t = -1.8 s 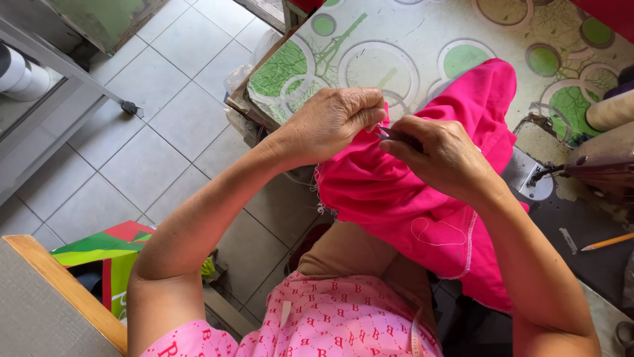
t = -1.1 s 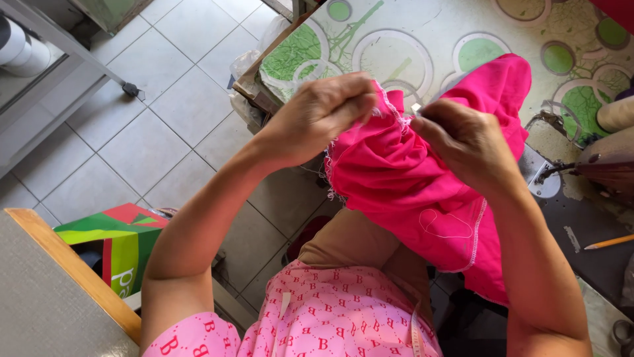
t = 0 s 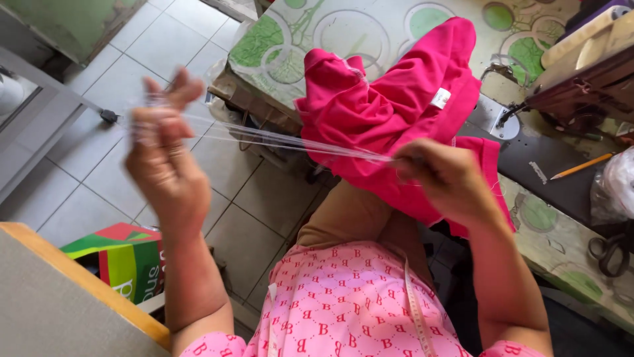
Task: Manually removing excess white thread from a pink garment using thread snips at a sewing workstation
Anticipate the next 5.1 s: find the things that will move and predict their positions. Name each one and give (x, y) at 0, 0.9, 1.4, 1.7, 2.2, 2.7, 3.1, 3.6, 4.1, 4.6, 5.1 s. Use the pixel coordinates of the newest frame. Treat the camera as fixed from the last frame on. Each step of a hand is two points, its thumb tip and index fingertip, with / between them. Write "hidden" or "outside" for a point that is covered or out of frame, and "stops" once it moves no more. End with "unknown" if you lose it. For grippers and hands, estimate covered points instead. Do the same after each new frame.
pink garment: (391, 119) (391, 119) (423, 146) (423, 129) (423, 153) (416, 137) (422, 122) (426, 135) (427, 123) (425, 121) (422, 135)
red-handled thread snips: (360, 179) (342, 202) (554, 216) outside (555, 202) (520, 179) (532, 185) (547, 192) (495, 188) (499, 175) (569, 192)
bunch of white thread: (154, 111) (206, 188) (417, 138) (472, 145) (447, 108) (350, 103) (445, 128) (445, 134) (451, 136) (455, 144) (404, 160)
left hand: (164, 121)/(185, 141) (121, 193)/(167, 213) (437, 187)/(451, 144) (485, 213)/(505, 154) (456, 89)/(439, 121) (349, 88)/(356, 116) (457, 160)/(449, 146) (452, 147)/(447, 141) (456, 145)/(452, 145) (458, 152)/(455, 154) (404, 158)/(379, 182)
right hand: (400, 164)/(396, 165) (355, 211)/(328, 202) (566, 150)/(582, 148) outside (419, 190)/(456, 140) (484, 176)/(484, 154) (490, 185)/(524, 152) (504, 186)/(507, 174) (449, 192)/(466, 173) (454, 164)/(456, 161) (556, 208)/(563, 179)

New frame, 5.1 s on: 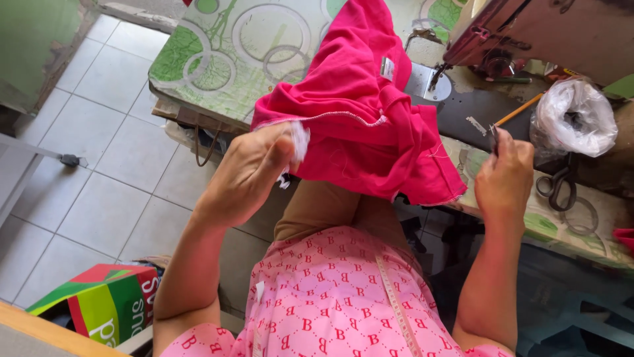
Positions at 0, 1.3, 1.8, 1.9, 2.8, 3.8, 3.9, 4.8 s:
red-handled thread snips: (494, 142) hidden (501, 171) stops
bunch of white thread: (297, 144) hidden (325, 211) (352, 220) (405, 247) (397, 235) (399, 232) (407, 217)
left hand: (282, 142)/(289, 170) (255, 181)/(250, 168) (320, 216)/(326, 215) (352, 225)/(358, 227) (398, 247)/(393, 253) (396, 236)/(400, 237) (404, 240)/(403, 236) (401, 220)/(412, 221)
right hand: (498, 160)/(498, 130) (477, 153)/(485, 140) (468, 150)/(471, 150) (478, 177)/(479, 178) (384, 265)/(380, 217) (408, 225)/(404, 224) (408, 225)/(400, 228) (409, 224)/(412, 209)

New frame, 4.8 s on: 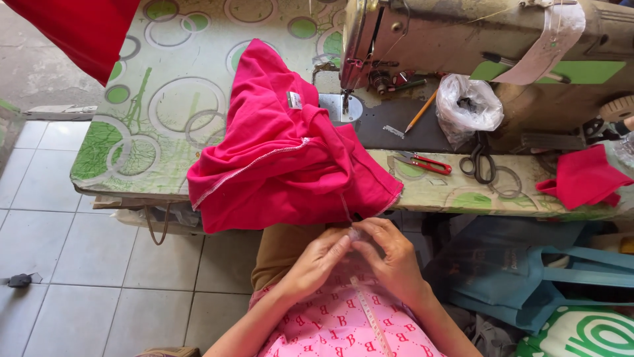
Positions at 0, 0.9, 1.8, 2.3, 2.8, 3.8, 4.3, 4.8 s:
pink garment: (282, 149) (282, 149) (284, 144) (282, 146) (257, 138) (267, 141) (264, 139) (239, 131)
left hand: (347, 241)/(361, 236) (333, 240)/(341, 229) (280, 157)/(281, 156) (268, 149)/(263, 147) (229, 133)/(230, 133) (232, 129)/(234, 125) (232, 95)/(224, 86) (76, 32)/(81, 26)
right hand: (356, 242)/(355, 226) (408, 242)/(409, 244) (373, 248)/(360, 235) (326, 174)/(322, 150) (302, 81)/(294, 79) (345, 141)/(333, 138) (291, 176)/(278, 158) (242, 91)/(234, 78)

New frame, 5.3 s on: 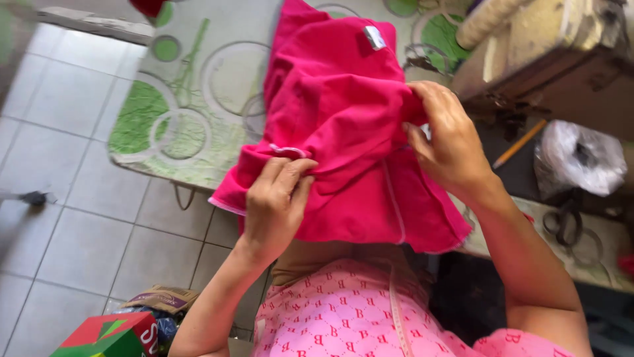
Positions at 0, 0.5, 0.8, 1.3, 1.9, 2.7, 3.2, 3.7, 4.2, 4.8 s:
pink garment: (342, 144) (353, 137) (340, 134) stops
red-handled thread snips: (525, 218) (501, 204) (497, 199) (422, 164) (380, 132) (350, 171) stops
left hand: (313, 173)/(316, 162) (320, 178)/(325, 179) (322, 175)/(331, 179) (328, 168)/(321, 161) (330, 159)/(321, 144) stops
right hand: (407, 120)/(410, 87) (499, 215)/(500, 200) (492, 205)/(495, 197) (403, 187)/(409, 153) (371, 139)/(375, 130) (340, 176)/(337, 171) stops

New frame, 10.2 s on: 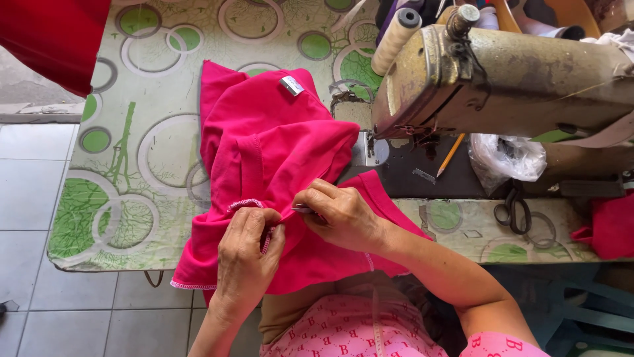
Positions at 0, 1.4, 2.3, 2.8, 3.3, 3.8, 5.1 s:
pink garment: (282, 178) (294, 181) (291, 182) (269, 188) stops
red-handled thread snips: (308, 210) (315, 188) (314, 196) (311, 212) stops
left hand: (277, 224)/(277, 222) (280, 212)/(280, 207) (287, 215)/(290, 208) (286, 222)/(290, 224) (283, 223)/(285, 225) stops
right hand: (300, 205)/(297, 204) (317, 189)/(314, 181) (316, 193)/(310, 190) (302, 218)/(298, 215) (300, 224)/(298, 220) (297, 218)/(297, 218) (297, 218)/(299, 222)

